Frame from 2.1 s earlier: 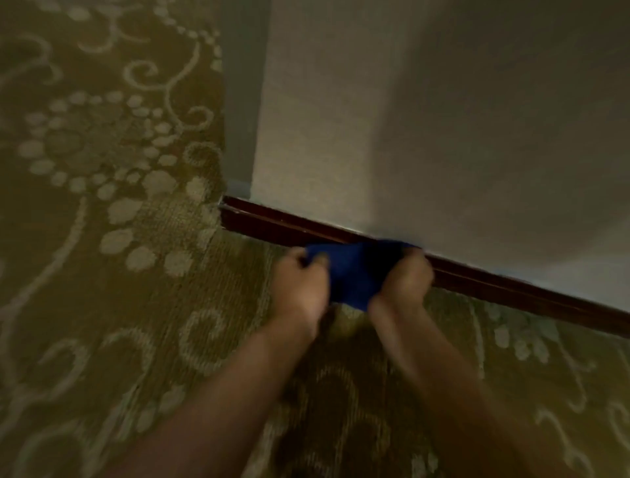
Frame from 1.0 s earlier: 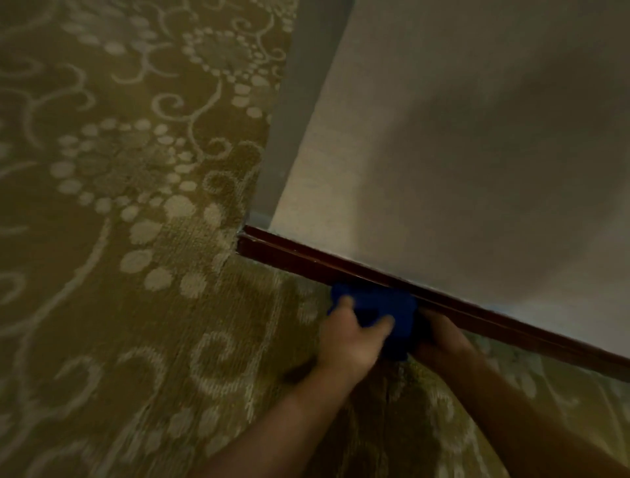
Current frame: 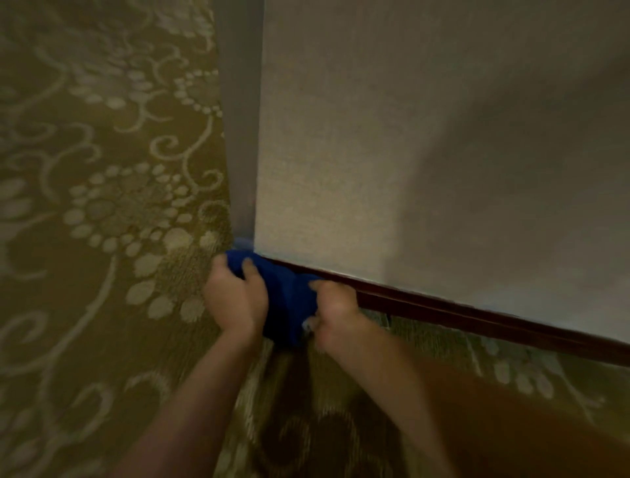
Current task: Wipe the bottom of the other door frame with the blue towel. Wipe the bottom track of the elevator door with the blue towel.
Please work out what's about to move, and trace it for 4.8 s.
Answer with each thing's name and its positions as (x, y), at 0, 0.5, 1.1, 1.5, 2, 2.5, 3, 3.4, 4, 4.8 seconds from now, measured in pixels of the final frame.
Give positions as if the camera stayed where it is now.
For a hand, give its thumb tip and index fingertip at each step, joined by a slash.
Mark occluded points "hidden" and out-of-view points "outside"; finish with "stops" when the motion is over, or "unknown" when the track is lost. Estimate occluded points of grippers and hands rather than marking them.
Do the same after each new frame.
blue towel: (282, 297) (207, 294) (21, 320) outside outside outside (17, 26) (136, 133) (212, 214) (216, 214)
left hand: (245, 258)/(239, 259) (130, 266)/(146, 261) outside outside outside outside outside/(68, 15) (157, 104)/(177, 118) (229, 200)/(227, 194) (226, 203)/(228, 203)
right hand: (305, 289)/(303, 283) (270, 259)/(261, 252) (104, 243)/(90, 242) outside outside (20, 35)/(55, 57) (14, 43)/(48, 80) (117, 159)/(123, 172) (209, 238)/(219, 245) (214, 228)/(230, 243)

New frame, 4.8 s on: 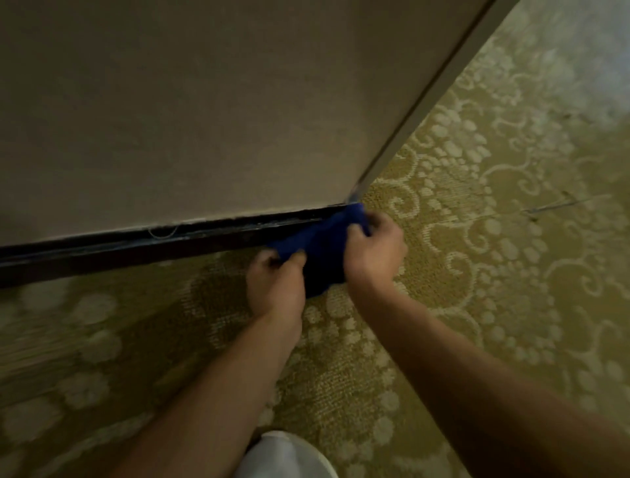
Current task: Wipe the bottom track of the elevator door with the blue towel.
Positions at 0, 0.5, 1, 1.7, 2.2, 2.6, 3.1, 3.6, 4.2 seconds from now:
blue towel: (322, 250) (325, 246) (285, 252) (306, 252) (270, 255) (184, 269) (281, 264) (347, 253) (257, 252)
left hand: (300, 251)/(296, 252) (300, 238)/(296, 234) (255, 247)/(241, 243) (272, 241)/(270, 234) (231, 249)/(230, 246) (101, 263)/(86, 269) (225, 233)/(224, 233) (301, 222)/(296, 218) (216, 246)/(208, 241)
right hand: (355, 224)/(354, 207) (362, 219)/(359, 208) (320, 219)/(318, 208) (341, 231)/(346, 227) (305, 222)/(304, 222) (227, 236)/(235, 236) (318, 252)/(326, 254) (378, 238)/(386, 237) (304, 226)/(311, 221)

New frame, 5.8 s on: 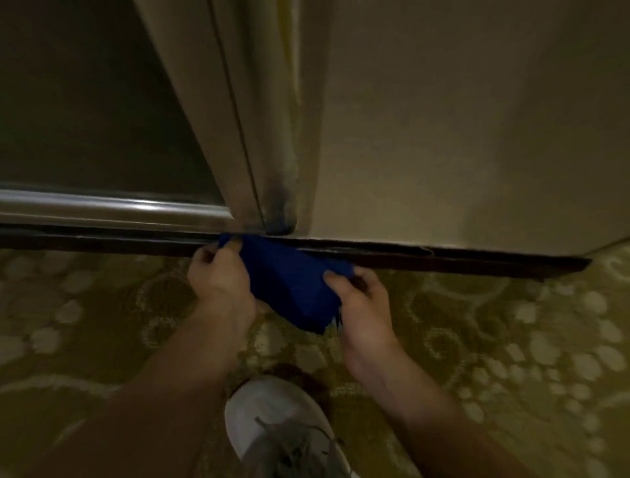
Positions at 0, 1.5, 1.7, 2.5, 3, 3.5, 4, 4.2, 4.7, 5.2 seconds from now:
blue towel: (290, 281) (285, 272) (349, 276) (207, 342) (181, 306) (214, 266) (176, 269) (181, 268) (151, 269) (104, 296)
right hand: (322, 274)/(330, 267) (327, 248)/(336, 247) (400, 250)/(410, 255) (257, 316)/(259, 304) (221, 295)/(242, 276) (253, 254)/(262, 248) (220, 249)/(226, 247) (212, 242)/(219, 241) (191, 242)/(198, 241) (141, 286)/(140, 281)

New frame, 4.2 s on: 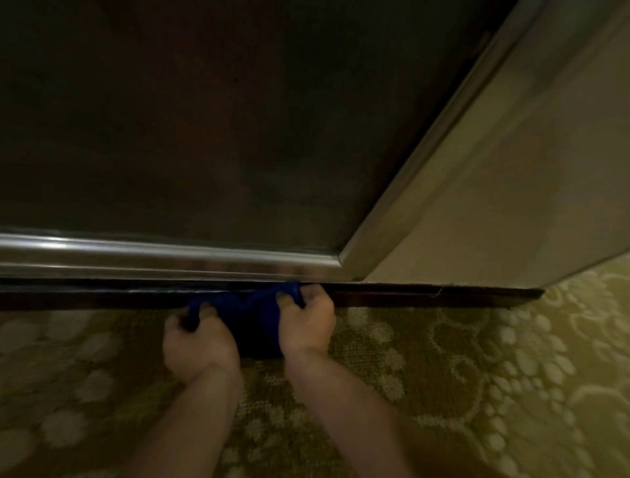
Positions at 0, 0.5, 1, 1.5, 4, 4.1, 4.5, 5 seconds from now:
blue towel: (252, 318) (218, 322) (188, 354) (274, 394) hidden (162, 314) (103, 320) (73, 325)
left hand: (204, 305)/(193, 302) (161, 307)/(154, 303) (105, 323)/(109, 322) (198, 371)/(202, 372) unknown
right hand: (281, 289)/(285, 288) (260, 291)/(266, 289) (219, 340)/(221, 335) (322, 389)/(328, 373) unknown

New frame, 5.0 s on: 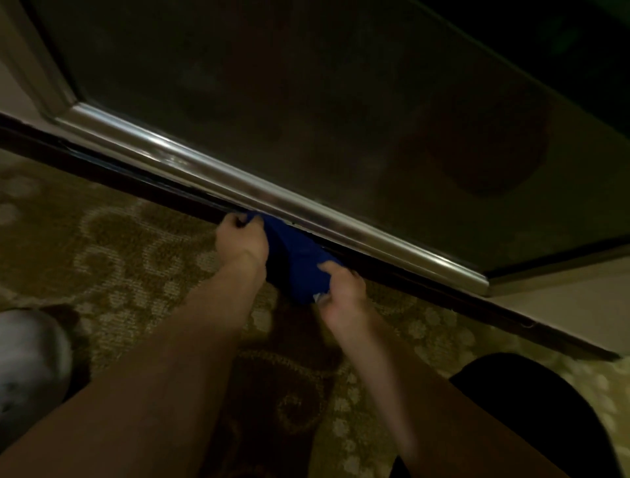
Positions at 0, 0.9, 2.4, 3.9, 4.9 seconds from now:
blue towel: (293, 260) (380, 288) (257, 243) (63, 199) (142, 205)
left hand: (256, 216)/(253, 217) (349, 256)/(347, 258) (211, 206)/(204, 204) outside/(1, 160) (75, 149)/(83, 154)
right hand: (311, 267)/(325, 263) (393, 280)/(395, 280) (264, 245)/(277, 245) (109, 201)/(118, 192) (161, 212)/(180, 206)

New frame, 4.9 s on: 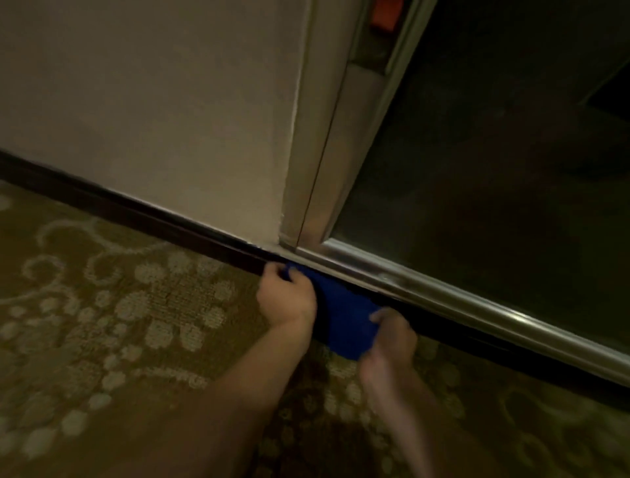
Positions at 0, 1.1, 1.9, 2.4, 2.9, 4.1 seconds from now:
blue towel: (342, 312) (268, 290) (258, 282) (363, 314) (346, 316) (324, 347)
left hand: (290, 265)/(290, 266) (227, 254)/(228, 252) (227, 253)/(222, 245) (339, 285)/(336, 274) (327, 291)/(319, 284) (272, 322)/(279, 323)
right hand: (364, 321)/(368, 310) (297, 285)/(302, 279) (292, 284)/(304, 277) (411, 316)/(418, 314) (386, 321)/(385, 316) (373, 345)/(380, 344)

